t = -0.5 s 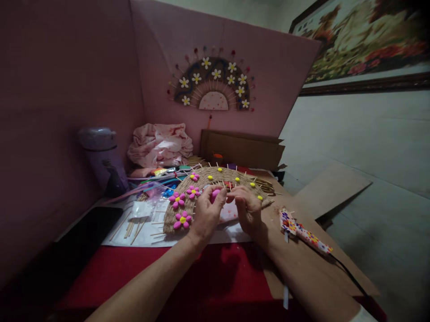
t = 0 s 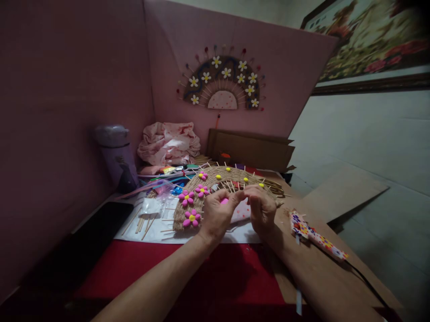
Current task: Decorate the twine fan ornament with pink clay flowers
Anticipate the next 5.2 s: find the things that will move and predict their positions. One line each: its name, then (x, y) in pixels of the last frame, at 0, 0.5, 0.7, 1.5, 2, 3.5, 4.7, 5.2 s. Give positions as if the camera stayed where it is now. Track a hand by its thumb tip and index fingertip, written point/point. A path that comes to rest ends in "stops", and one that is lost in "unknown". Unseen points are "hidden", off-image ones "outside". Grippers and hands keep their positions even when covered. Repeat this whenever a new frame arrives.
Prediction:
large lump of pink clay: (224, 202) hidden hidden hidden hidden (239, 196) stops
left hand: (242, 191)/(233, 207) (238, 187)/(238, 198) (213, 180)/(217, 177) (168, 229)/(175, 218) (167, 226)/(176, 214) (238, 192)/(235, 192) (236, 191)/(233, 194) (237, 197)/(235, 195)
right hand: (252, 196)/(240, 200) (249, 200)/(237, 203) (243, 208)/(233, 209) (232, 214)/(226, 216) (233, 212)/(226, 216) (234, 199)/(232, 188) (234, 200)/(233, 191) (240, 196)/(235, 192)

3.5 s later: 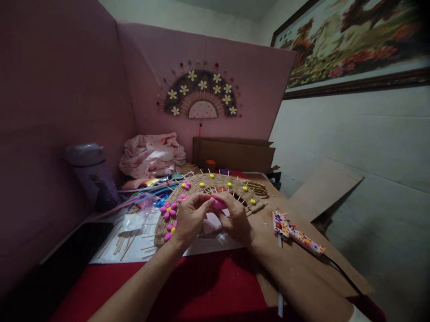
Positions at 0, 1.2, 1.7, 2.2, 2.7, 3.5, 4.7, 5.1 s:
right hand: (214, 208)/(210, 197) (213, 209)/(212, 200) (218, 204)/(215, 200) (222, 198)/(219, 197) (221, 198)/(217, 199) (224, 195)/(219, 201) (219, 200)/(218, 196) (216, 204)/(217, 199)

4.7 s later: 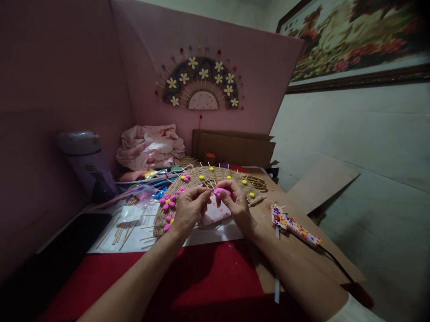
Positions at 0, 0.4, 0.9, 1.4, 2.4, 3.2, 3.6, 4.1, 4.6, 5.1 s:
large lump of pink clay: (221, 192) (220, 195) (221, 190) (219, 192) (218, 194) (219, 194) (219, 193) (228, 196) (221, 202) (226, 198)
small pink clay petal: hidden hidden (202, 188) hidden hidden (202, 189) (207, 190) (209, 190) (211, 191) (214, 192)
left hand: (213, 191)/(212, 194) (216, 195)/(214, 196) (206, 187)/(205, 189) (211, 191)/(210, 187) (207, 188)/(205, 190) (211, 189)/(208, 196) (211, 191)/(209, 187) (212, 192)/(210, 189) (211, 188)/(210, 199) (212, 195)/(207, 184)
right hand: (220, 192)/(219, 189) (216, 196)/(217, 191) (223, 188)/(222, 188) (222, 189)/(220, 190) (221, 188)/(219, 189) (222, 187)/(220, 193) (223, 187)/(221, 193) (220, 189)/(222, 194) (210, 201)/(210, 196) (216, 196)/(215, 193)

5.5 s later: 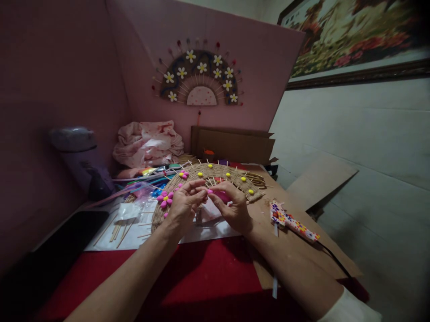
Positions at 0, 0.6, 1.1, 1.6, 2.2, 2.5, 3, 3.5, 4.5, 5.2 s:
large lump of pink clay: (222, 198) (224, 199) (230, 195) (233, 198) (236, 201) (234, 203) (232, 205) (231, 207) (228, 212) (229, 218)
small pink clay petal: (210, 191) (210, 193) (218, 187) (220, 191) (222, 193) (215, 201) (217, 198) (212, 196) hidden hidden
left hand: (209, 191)/(204, 182) (211, 194)/(206, 182) (210, 191)/(207, 183) (208, 193)/(218, 193) (215, 197)/(218, 201) (220, 199)/(213, 203) (218, 199)/(214, 202) (215, 197)/(216, 199) (217, 198)/(224, 207) (222, 209)/(223, 201)
right hand: (214, 194)/(212, 191) (215, 195)/(213, 192) (219, 191)/(218, 189) (223, 194)/(220, 191) (226, 197)/(222, 192) (219, 204)/(215, 199) (220, 202)/(216, 198) (217, 201)/(212, 194) (214, 200)/(198, 195) (212, 208)/(202, 207)

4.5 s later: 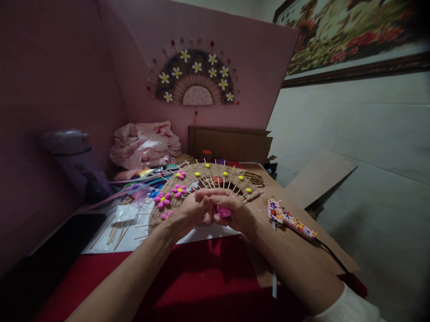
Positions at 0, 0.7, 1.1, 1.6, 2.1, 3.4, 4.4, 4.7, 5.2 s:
large lump of pink clay: (224, 211) (224, 217) (225, 219) (226, 220) (224, 223) (223, 225) (221, 203) (221, 202) (219, 206)
left hand: (212, 198)/(220, 207) (218, 209)/(219, 200) (216, 213)/(217, 199) (215, 216)/(218, 198) (218, 211)/(219, 197) (223, 219)/(222, 197) (207, 188)/(208, 186) (206, 187)/(207, 185) (202, 183)/(208, 189)
right hand: (209, 200)/(194, 196) (208, 208)/(197, 207) (209, 209)/(201, 211) (211, 211)/(206, 213) (208, 210)/(199, 211) (209, 214)/(201, 220) (211, 191)/(209, 188) (207, 196)/(204, 190) (211, 194)/(207, 186)

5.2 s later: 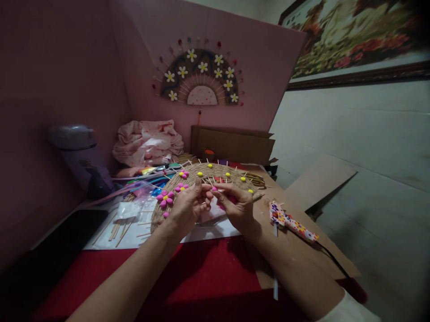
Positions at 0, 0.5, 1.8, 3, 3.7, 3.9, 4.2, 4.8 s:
left hand: (207, 183)/(212, 189) (210, 191)/(206, 184) (210, 191)/(205, 182) (214, 189)/(213, 197) stops

